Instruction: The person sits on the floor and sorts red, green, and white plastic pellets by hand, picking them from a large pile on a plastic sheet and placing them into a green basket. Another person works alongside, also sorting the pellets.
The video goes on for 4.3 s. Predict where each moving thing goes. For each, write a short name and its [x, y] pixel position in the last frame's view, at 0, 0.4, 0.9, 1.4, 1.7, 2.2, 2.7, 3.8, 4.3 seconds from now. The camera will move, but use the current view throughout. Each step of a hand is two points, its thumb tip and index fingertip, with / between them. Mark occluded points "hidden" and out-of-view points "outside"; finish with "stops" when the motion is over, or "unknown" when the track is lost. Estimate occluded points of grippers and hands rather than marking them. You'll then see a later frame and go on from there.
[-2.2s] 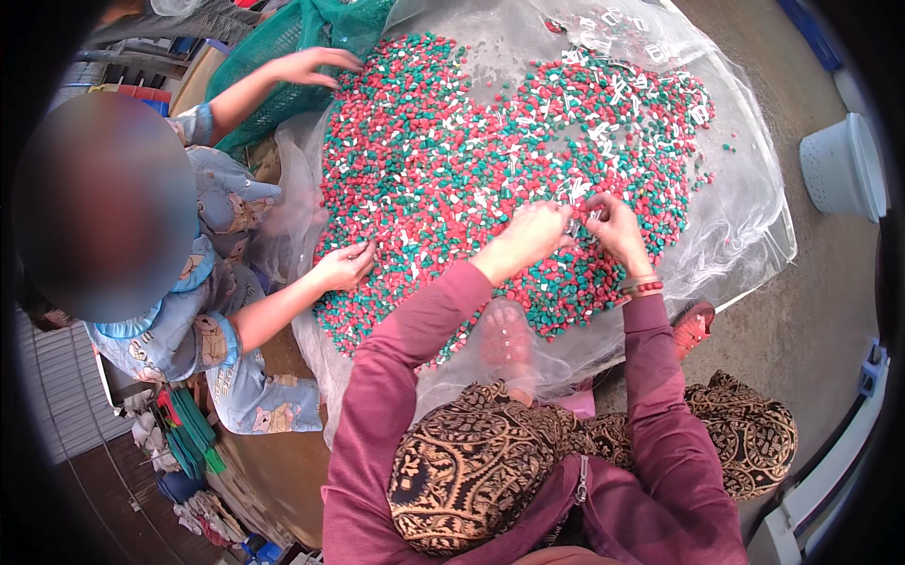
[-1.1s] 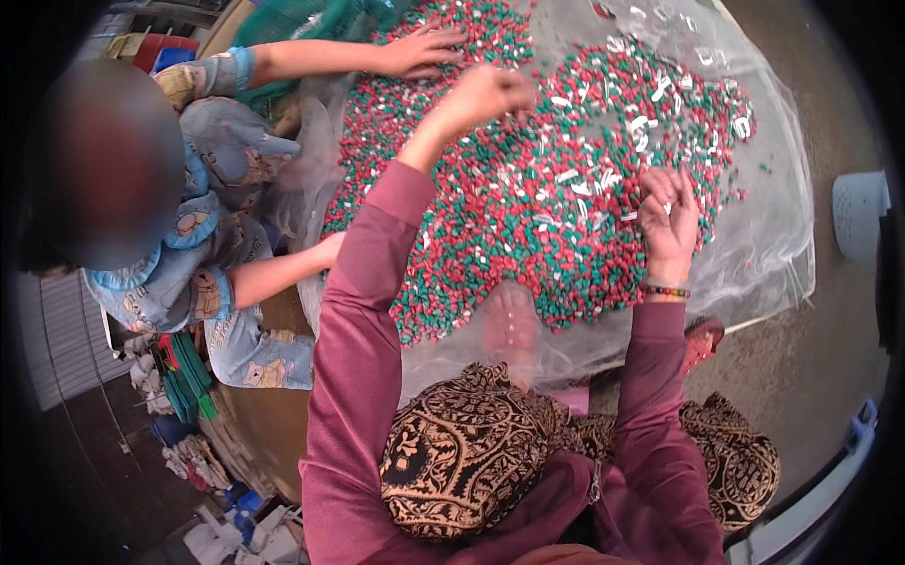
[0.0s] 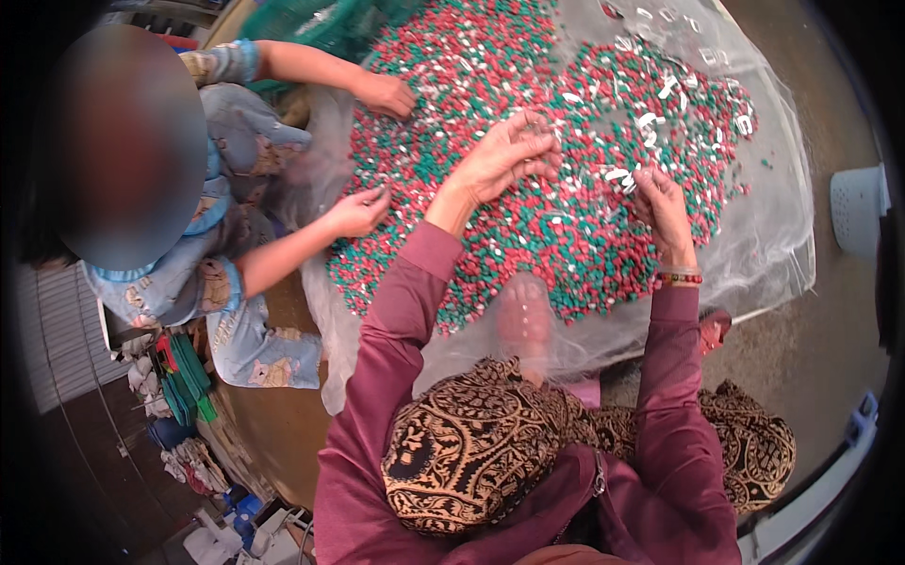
handful of silver metal pieces: [649, 198] [672, 207] [665, 212] [636, 235] [662, 225] [662, 222] [687, 231] hidden [631, 216]
handful of silver metal pieces: hidden hidden hidden hidden [579, 177] [548, 205] [563, 193] hidden hidden
left hand: [551, 144]/[549, 135] [594, 228]/[595, 209] [585, 180]/[577, 193] [608, 217]/[596, 212] [582, 179]/[577, 184] [560, 215]/[553, 209] [578, 178]/[586, 188] [579, 230]/[575, 222] [565, 138]/[552, 141]
right hand: [637, 177]/[634, 188] [686, 183]/[673, 188] [700, 194]/[664, 168] [624, 226]/[633, 231] [654, 203]/[652, 214] [664, 199]/[656, 205] [698, 208]/[679, 213] [620, 178]/[624, 171] [611, 210]/[614, 211]

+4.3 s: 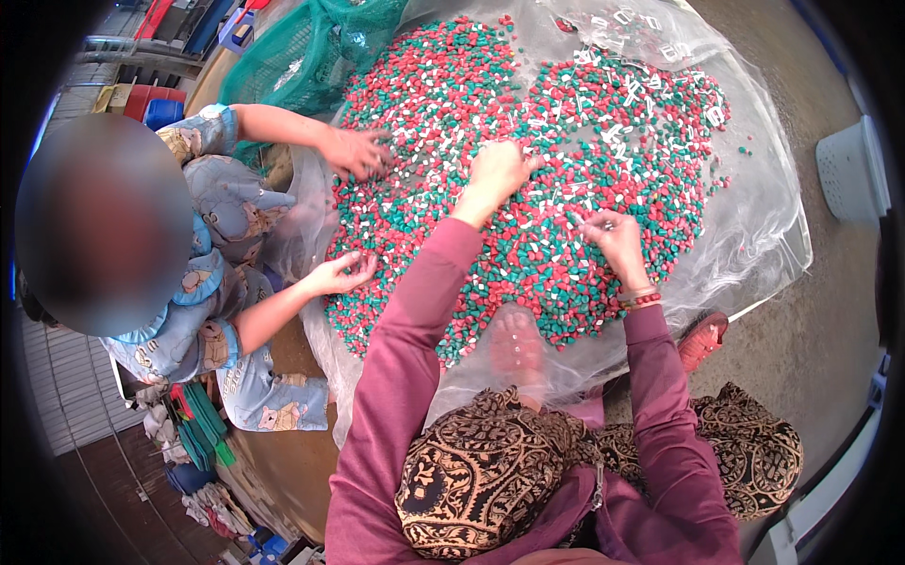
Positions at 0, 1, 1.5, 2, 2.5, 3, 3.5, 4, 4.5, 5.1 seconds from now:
handful of silver metal pieces: [605, 227] [640, 215] [664, 207] hidden hidden hidden hidden [632, 177] hidden hidden
handful of silver metal pieces: hidden hidden hidden [513, 205] [465, 162] [478, 173] [492, 184] [506, 196] hidden hidden
left hand: [527, 162]/[515, 167] [554, 219]/[547, 212] [553, 212]/[544, 200] [527, 220]/[518, 213] [474, 138]/[480, 142] [514, 150]/[496, 138] [526, 202]/[516, 197] [524, 173]/[537, 183] [512, 162]/[512, 159] [560, 204]/[554, 199]
right hand: [584, 226]/[588, 226] [576, 210]/[583, 207] [673, 183]/[662, 197] [626, 143]/[641, 146] [557, 197]/[568, 187] [576, 179]/[578, 174] [557, 203]/[559, 201] [604, 170]/[605, 179] [592, 208]/[595, 197] [624, 162]/[624, 157]

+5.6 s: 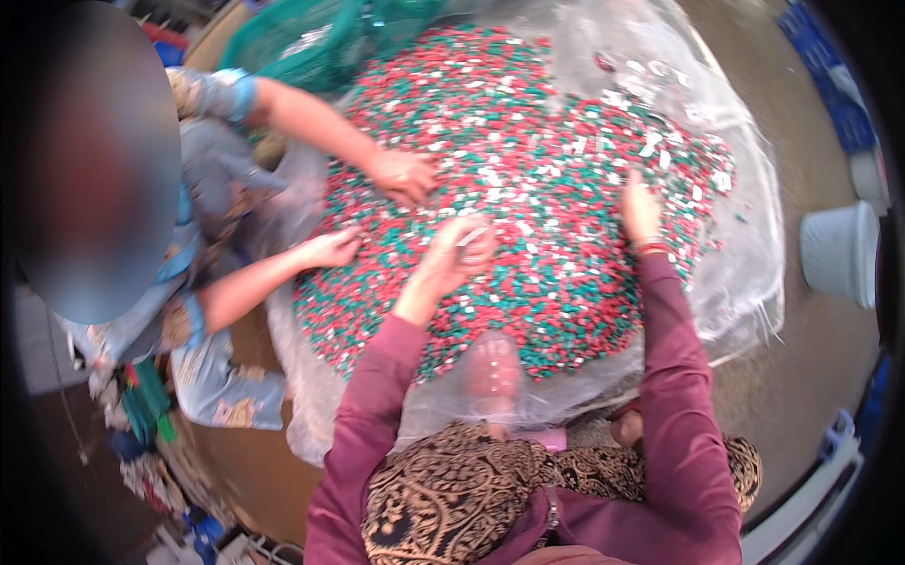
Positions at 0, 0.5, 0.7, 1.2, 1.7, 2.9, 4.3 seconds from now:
white mesh sheet: [530, 212] [530, 212] [530, 212] [530, 212] [530, 212] [530, 212] [515, 195]
handful of silver metal pieces: [472, 240] [488, 220] [499, 221] [499, 264] hidden [488, 258] [577, 285]
left hand: [484, 217]/[481, 237] [512, 187]/[516, 204] [519, 190]/[527, 214] [534, 257]/[530, 277] [540, 285]/[537, 289] [502, 234]/[515, 256] [569, 249]/[588, 248]
right hand: [628, 190]/[634, 176] [534, 246]/[534, 242] [560, 232]/[556, 258] [642, 206]/[636, 202] [634, 238]/[638, 224] outside [742, 206]/[738, 182]

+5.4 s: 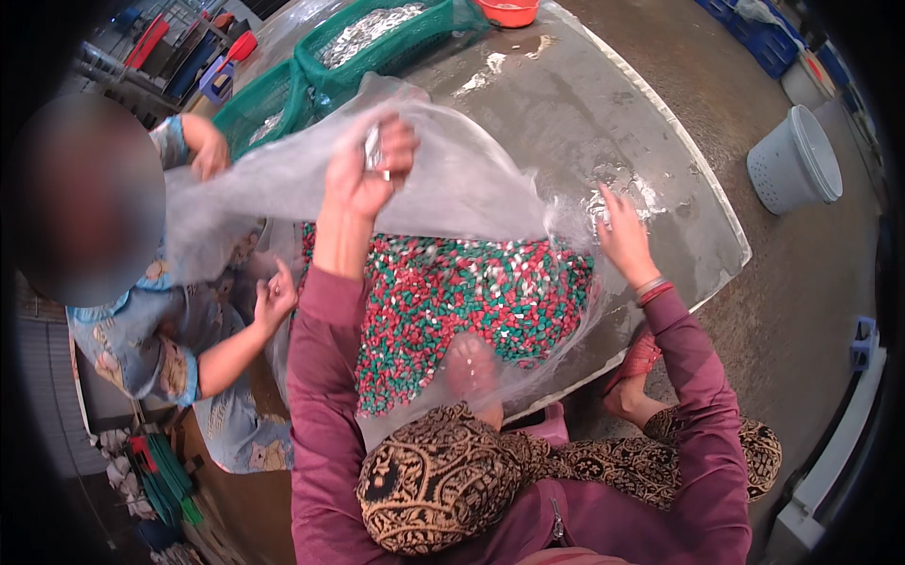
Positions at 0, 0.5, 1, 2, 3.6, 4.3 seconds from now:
white mesh sheet: [438, 240] [486, 228] [504, 231] [489, 235] hidden [461, 244]
handful of silver metal pieces: [376, 150] [430, 115] [372, 297] hidden hidden hidden
left hand: [380, 111]/[377, 127] [448, 95]/[458, 109] [374, 268]/[381, 277] [384, 367]/[391, 368] [342, 149]/[352, 142] [443, 227]/[438, 212]
right hand: [595, 229]/[605, 184] [619, 184]/[637, 177] [749, 107]/[752, 105] [836, 114]/[835, 114] unknown

